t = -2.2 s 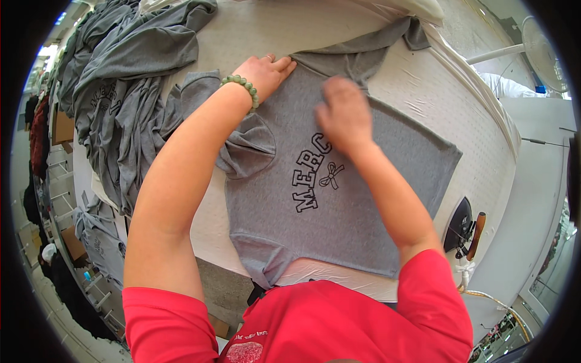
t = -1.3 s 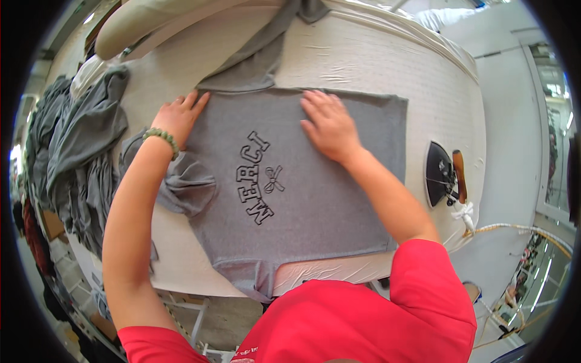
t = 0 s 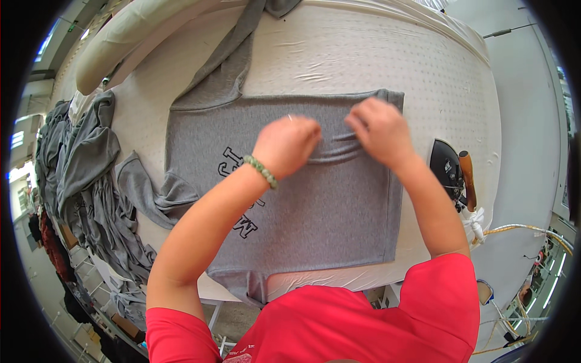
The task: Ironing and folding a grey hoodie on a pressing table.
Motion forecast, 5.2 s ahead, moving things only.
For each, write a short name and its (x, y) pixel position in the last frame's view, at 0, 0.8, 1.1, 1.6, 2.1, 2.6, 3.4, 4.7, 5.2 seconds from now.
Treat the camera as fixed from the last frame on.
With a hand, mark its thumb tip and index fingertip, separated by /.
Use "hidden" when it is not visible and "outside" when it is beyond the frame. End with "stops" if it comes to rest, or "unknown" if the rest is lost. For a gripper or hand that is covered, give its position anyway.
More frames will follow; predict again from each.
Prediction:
grey MERCI hoodie: (277, 191) (274, 191) (272, 190) (273, 192) (273, 191) (272, 191) (264, 172) (302, 180) (270, 193)
black steam iron with wooden handle: (451, 174) (451, 174) (451, 174) (451, 174) (451, 174) (451, 174) (451, 174) (208, 130) (183, 130)
left hand: (317, 141)/(313, 138) (294, 94)/(279, 86) (267, 101)/(252, 94) (259, 97)/(249, 93) (253, 101)/(246, 98) (255, 96)/(250, 90) (367, 132)/(366, 102) (188, 97)/(182, 93) (181, 173)/(175, 178)
right hand: (355, 120)/(362, 115) (366, 100)/(367, 89) (321, 155)/(322, 148) (324, 153)/(328, 150) (371, 91)/(372, 88) (368, 88)/(367, 81) (379, 111)/(387, 93) (214, 119)/(232, 113) (183, 109)/(202, 97)

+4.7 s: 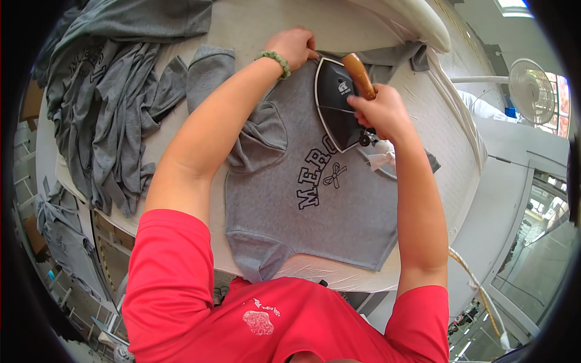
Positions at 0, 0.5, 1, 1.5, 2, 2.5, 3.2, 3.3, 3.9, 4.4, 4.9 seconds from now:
grey MERCI hoodie: (343, 181) (343, 180) (338, 182) (345, 178) (349, 172) (345, 178) (342, 209) (342, 209) (364, 230) (376, 248) (376, 248)
black steam iron with wooden handle: (343, 102) (319, 81) (280, 103) (302, 204) (238, 199) (255, 228) (376, 263) (382, 265) (410, 257) stops
left hand: (313, 54)/(306, 45) (266, 111)/(251, 110) (250, 138)/(248, 127) (233, 220)/(218, 201) (249, 268)/(247, 269) (234, 264)/(235, 263) (252, 251)/(245, 244) (325, 243)/(331, 234) (358, 263)/(364, 258) (369, 258)/(374, 255) (363, 259)/(365, 255)
right hand: (349, 98)/(361, 105) (323, 64)/(344, 71) (285, 91)/(303, 84) (311, 207)/(325, 182) (240, 190)/(255, 175) (263, 230)/(271, 212) (379, 269)/(386, 261) (388, 266)/(397, 257) (385, 255)/(391, 247) outside (384, 253)/(387, 248)

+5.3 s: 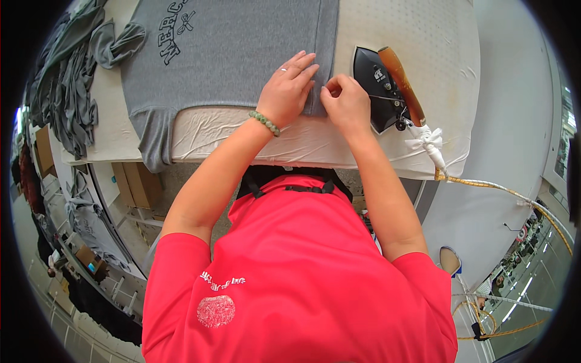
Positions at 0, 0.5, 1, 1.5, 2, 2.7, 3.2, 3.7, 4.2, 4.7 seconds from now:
grey MERCI hoodie: (218, 34) (216, 36) (216, 37) (221, 46) (221, 46) (221, 46) (215, 47) (211, 39) (203, 22) (203, 22)
black steam iron with wooden handle: (381, 88) (381, 88) (381, 88) (383, 87) (314, 67) (327, 112) (307, 114) (255, 105) (230, 101) (320, 106)
left hand: (311, 82)/(315, 67) (314, 87)/(319, 71) (314, 98)/(323, 77) (324, 132)/(329, 107) (323, 142)/(331, 120) (277, 122)/(273, 112) (245, 111)/(239, 104) (192, 111)/(191, 102) (172, 113)/(173, 99) (336, 6)/outside
right hand: (322, 87)/(331, 86) (312, 101)/(323, 104) (313, 112)/(324, 100) (394, 77)/(405, 74) (319, 53)/(336, 49) (317, 114)/(344, 91) (292, 118)/(325, 102) (231, 116)/(267, 96) (222, 120)/(244, 99) (321, 105)/(340, 97)

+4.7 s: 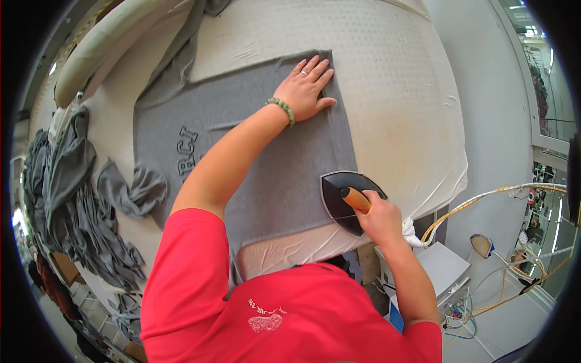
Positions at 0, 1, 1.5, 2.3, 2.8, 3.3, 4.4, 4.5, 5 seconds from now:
grey MERCI hoodie: (250, 177) (229, 161) (234, 162) (258, 155) (256, 157) (256, 157) (237, 162) stops
black steam iron with wooden handle: (350, 200) (230, 67) (339, 69) (367, 94) (338, 69) (342, 103) (385, 115) (375, 102) (367, 145)
left hand: (335, 102)/(332, 71) (195, 78)/(190, 78) (209, 71)/(208, 65) (321, 53)/(314, 50) (270, 109)/(281, 84) (274, 130)/(275, 106) (297, 139)/(298, 134) (293, 142)/(296, 137) (300, 136)/(305, 132)
right hand: (355, 204)/(366, 191) (238, 70)/(251, 62) (341, 58)/(358, 75) (364, 87)/(378, 96) (335, 53)/(349, 63) (339, 95)/(351, 99) (369, 104)/(378, 104) (353, 89)/(368, 93) (353, 168)/(359, 146)

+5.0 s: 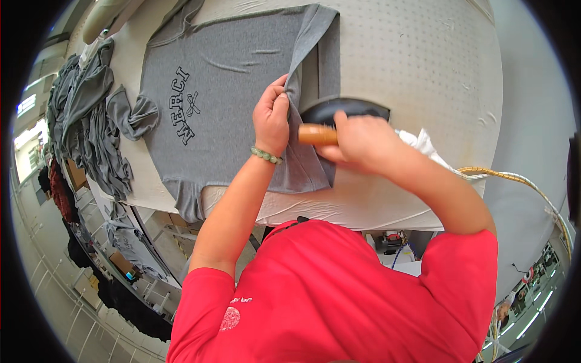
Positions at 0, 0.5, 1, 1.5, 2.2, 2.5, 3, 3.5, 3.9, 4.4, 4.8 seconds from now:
grey MERCI hoodie: (216, 106) (214, 105) (217, 105) (211, 107) (218, 103) (219, 101) (219, 101) (219, 101) (229, 85) (216, 122) (216, 122)
black steam iron with wooden handle: (343, 123) (423, 102) (423, 102) (423, 102) (411, 111) (379, 101) (361, 36) (416, 110) (420, 119) (420, 119) (425, 107)
left hand: (282, 94)/(290, 91) (317, 101)/(316, 99) (315, 48)/(318, 33) (329, 44)/(330, 21) (323, 200)/(331, 181) (324, 200)/(327, 190) (321, 212)/(327, 203) (171, 169)/(161, 173) (161, 160)/(163, 163) (173, 358)/outside outside
right hand: (328, 144)/(349, 123) (372, 70)/(383, 50) (326, 26)/(329, 27) (315, 163)/(319, 154) (426, 105)/(441, 95) (383, 86)/(401, 86) (357, 15)/(373, 14) (428, 95)/(435, 88) (345, 136)/(360, 129) (381, 126)/(386, 115) (432, 84)/(445, 74)

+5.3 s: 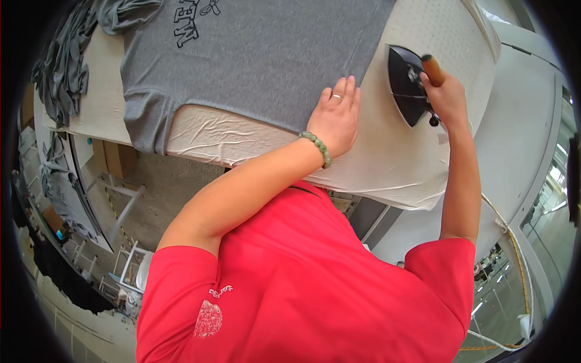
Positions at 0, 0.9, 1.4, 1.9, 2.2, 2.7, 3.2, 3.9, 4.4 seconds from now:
grey MERCI hoodie: (241, 27) (239, 20) (186, 137) (162, 161) (104, 199) (43, 275) (47, 280) (56, 228) (53, 232)
black steam iron with wooden handle: (411, 85) (417, 107) (430, 114) hidden hidden hidden hidden hidden hidden
left hand: (358, 117)/(358, 87) (137, 85)/(128, 93) (156, 192)/(162, 186) (146, 210)/(154, 206) (102, 212)/(109, 211) (77, 285)/(76, 286) (73, 283)/(71, 285) (101, 218)/(102, 221) (100, 222)/(103, 224)
right hand: (422, 73)/(429, 74) (429, 107)/(439, 91) (220, 21)/(210, 8) (194, 31)/(201, 15) (112, 60)/(112, 55) unknown

